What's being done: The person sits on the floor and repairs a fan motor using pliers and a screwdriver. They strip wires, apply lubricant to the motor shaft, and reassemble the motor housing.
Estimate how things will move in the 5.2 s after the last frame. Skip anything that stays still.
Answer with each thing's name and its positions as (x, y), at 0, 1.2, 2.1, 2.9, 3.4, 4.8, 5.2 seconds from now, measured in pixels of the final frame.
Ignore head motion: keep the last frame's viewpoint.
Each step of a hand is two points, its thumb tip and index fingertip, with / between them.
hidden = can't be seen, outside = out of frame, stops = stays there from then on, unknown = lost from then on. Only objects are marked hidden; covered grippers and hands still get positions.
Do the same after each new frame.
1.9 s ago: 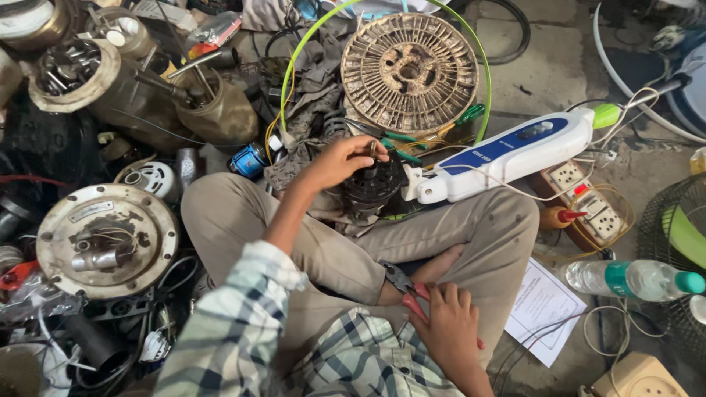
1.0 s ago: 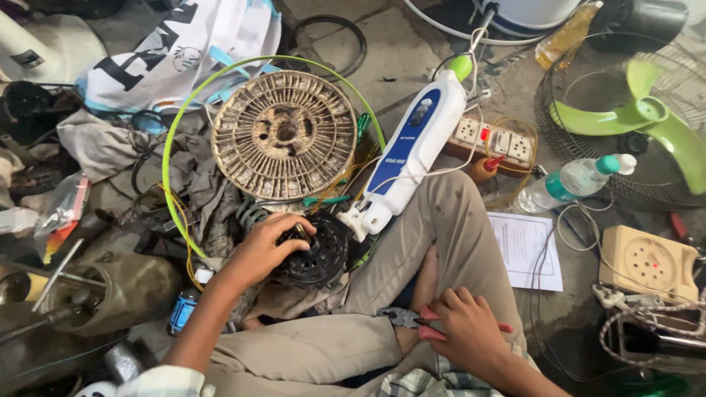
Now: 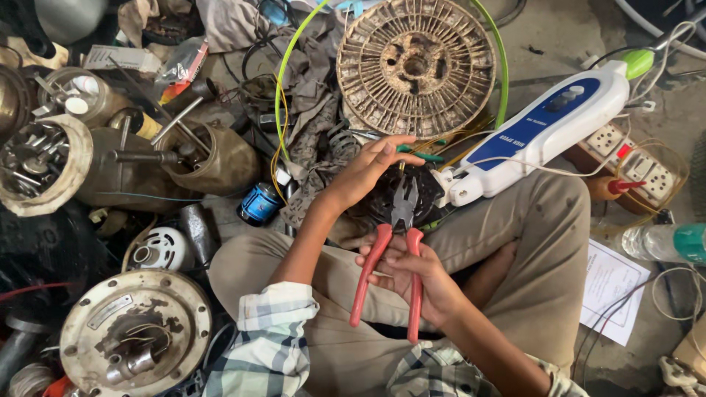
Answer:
red-handled pliers: (398, 234) (404, 230) (448, 210) (416, 243) (472, 182) (385, 244) (383, 245)
fan motor with white and blue control column: (406, 194) (404, 195) (403, 193) (410, 199) (409, 210) (423, 221) (421, 216)
left hand: (392, 145)/(415, 140) (386, 158)/(376, 178) (389, 162)/(388, 163) (398, 170)/(393, 165) (404, 184)/(397, 177) (410, 192)/(408, 181) (406, 189)/(408, 182)
right hand: (393, 260)/(373, 236) (402, 233)/(390, 239) (465, 215)/(450, 238) (414, 247)/(399, 248) (492, 188)/(501, 194) (379, 244)/(372, 234) (383, 241)/(370, 247)

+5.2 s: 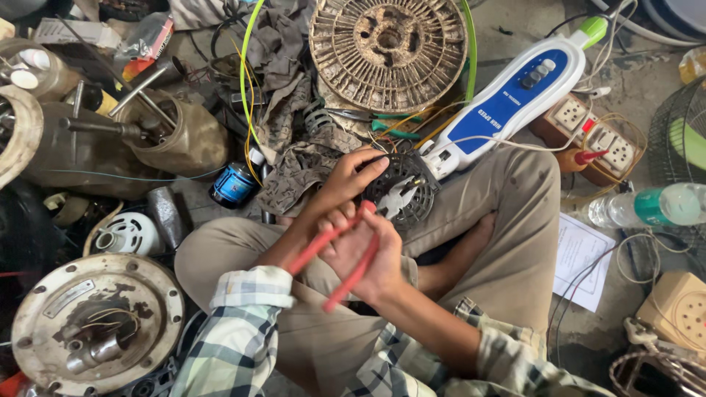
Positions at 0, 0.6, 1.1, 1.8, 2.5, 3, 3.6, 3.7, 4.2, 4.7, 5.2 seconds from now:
red-handled pliers: (366, 214) (417, 161) (396, 113) (567, 224) (394, 248) (454, 239) (449, 230) (451, 229) (479, 183) (431, 81) (485, 283)
fan motor with white and blue control column: (402, 190) (396, 195) (405, 209) (406, 193) (401, 188) (399, 183) (397, 184) (399, 184) (397, 186) (404, 180) (404, 189)
left hand: (386, 162)/(387, 156) (388, 167)/(390, 161) (393, 162)/(399, 153) (396, 167)/(396, 159) (388, 161)/(391, 155) (388, 157)/(389, 150) (386, 157)/(389, 153) (387, 158)/(390, 153) (386, 157)/(389, 151) (396, 156)/(399, 132) (414, 202)/(435, 193)
right hand: (366, 210)/(354, 216) (372, 118)/(358, 125) (428, 139)/(421, 123) (585, 264)/(545, 244) (392, 280)/(362, 256) (454, 248)/(435, 255) (449, 235)/(440, 249) (452, 232)/(446, 249) (470, 202)/(483, 200) (454, 86)/(462, 78) (496, 302)/(507, 288)

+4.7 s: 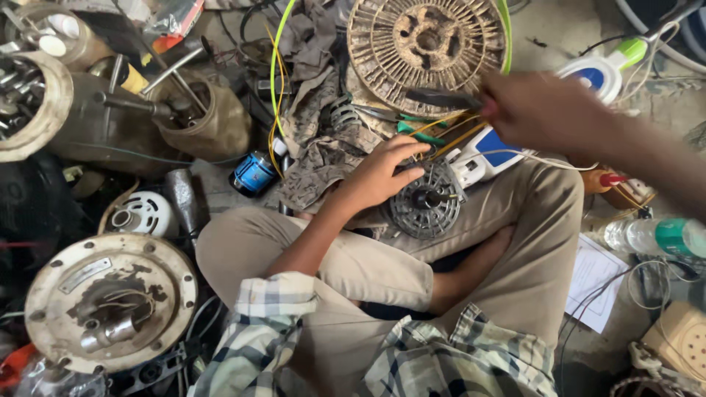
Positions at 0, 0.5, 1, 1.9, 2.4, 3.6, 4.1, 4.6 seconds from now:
red-handled pliers: (469, 103) (492, 309) (479, 324) (474, 305) (480, 314) hidden (498, 313) (498, 313)
fan motor with white and blue control column: (426, 198) (426, 208) (420, 215) (417, 177) (400, 172) (414, 172) stops
left hand: (421, 174)/(427, 149) (434, 222)/(457, 216) (424, 224)/(434, 216) (417, 168)/(404, 172) (387, 140)/(378, 147) (402, 167)/(403, 161) (394, 161)/(403, 157) (395, 159)/(406, 153)
right hand: (491, 111)/(499, 103) (500, 330)/(512, 317) (479, 341)/(495, 320) (466, 321)/(487, 299) (474, 326)/(494, 308) (404, 179)/(418, 169) (408, 176)/(422, 168) (411, 175)/(419, 164)

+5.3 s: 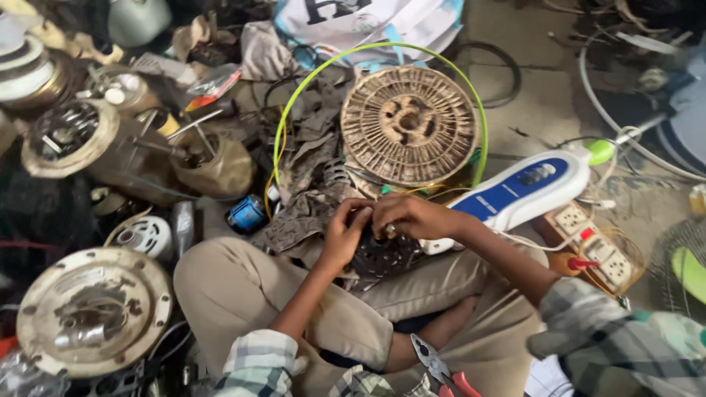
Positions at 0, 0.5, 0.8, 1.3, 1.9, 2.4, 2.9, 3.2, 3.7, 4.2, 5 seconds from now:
fan motor with white and blue control column: (384, 245) (379, 232) (383, 233) (385, 235) (382, 238) (375, 233) (382, 238) (382, 241) (385, 235) (388, 238) (380, 252)
left hand: (367, 210)/(371, 206) (368, 202)/(374, 204) (374, 199)/(378, 200) (382, 206)/(382, 203) (377, 203)/(379, 202) (380, 203)/(380, 203) (380, 208)/(379, 201) (375, 208)/(377, 202) (382, 209)/(380, 204) (391, 217)/(384, 210) (383, 244)/(403, 238)
right hand: (392, 234)/(380, 236) (370, 221)/(392, 215) (382, 220)/(402, 235) (385, 223)/(397, 238) (398, 217)/(398, 213) (410, 191)/(398, 220) (391, 194)/(399, 224) (380, 218)/(390, 207) (383, 226)/(393, 246) (389, 234)/(396, 253) (396, 238)/(407, 254)

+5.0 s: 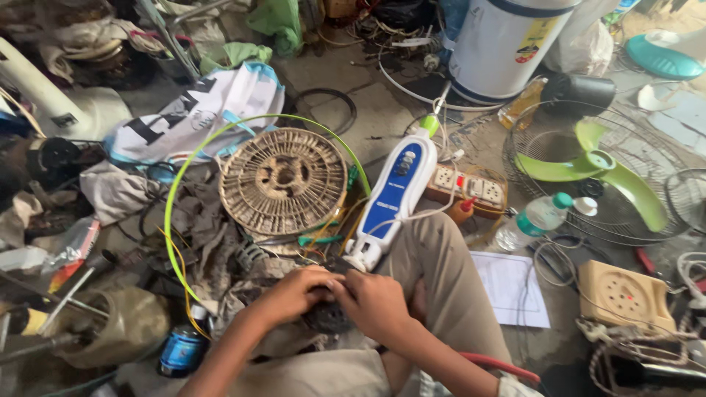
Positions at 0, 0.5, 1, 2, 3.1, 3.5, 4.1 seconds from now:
fan motor with white and blue control column: (329, 307) (339, 309) (350, 332) (336, 304) (342, 288) (341, 267) (268, 190)
left hand: (328, 297)/(341, 281) (350, 313)/(362, 309) (369, 328)/(371, 317) (349, 320)/(335, 292) (350, 278)/(318, 246) (356, 254)/(324, 236) (226, 153)/(249, 166)
right hand: (333, 286)/(352, 293) (362, 310)/(379, 317) (390, 332)/(394, 339) (349, 316)/(363, 311) (388, 266)/(374, 275) (371, 256)/(358, 260) (348, 169)/(327, 186)

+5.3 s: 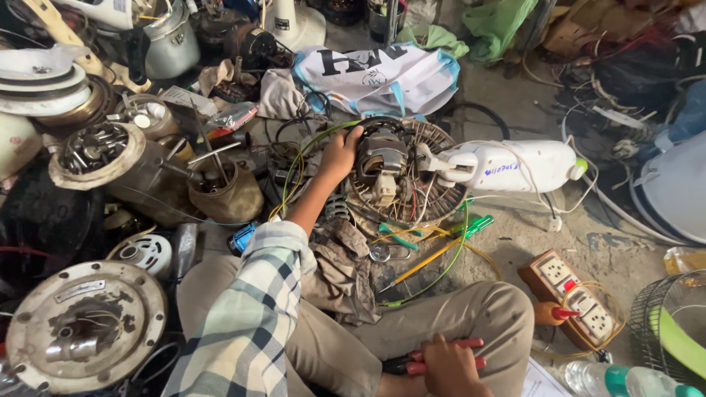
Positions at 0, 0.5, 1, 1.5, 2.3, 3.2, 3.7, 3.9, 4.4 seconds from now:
red-handled pliers: (417, 362) (419, 373) (470, 329) outside outside (547, 390) outside outside hidden
fan motor with white and blue control column: (383, 160) (390, 173) (436, 214) (494, 281) (486, 324) (464, 325) (484, 320) (486, 315) (475, 303)
small oil bottle with red nozzle: (549, 314) (549, 314) (549, 314) (549, 314) (549, 314) (549, 314) (549, 314) (549, 314) (561, 293)
left hand: (360, 127)/(352, 133) (361, 143)/(358, 150) (398, 196)/(397, 197) (462, 244)/(448, 236) (480, 319)/(442, 276) (418, 266)/(432, 265) (474, 263)/(485, 268) (494, 267)/(503, 274) (486, 269)/(489, 256)
right hand: (428, 367)/(427, 354) (425, 361)/(434, 354) (456, 342)/(449, 331) outside/(495, 376) outside (528, 385)/(520, 379) outside outside (538, 302)/(560, 304)

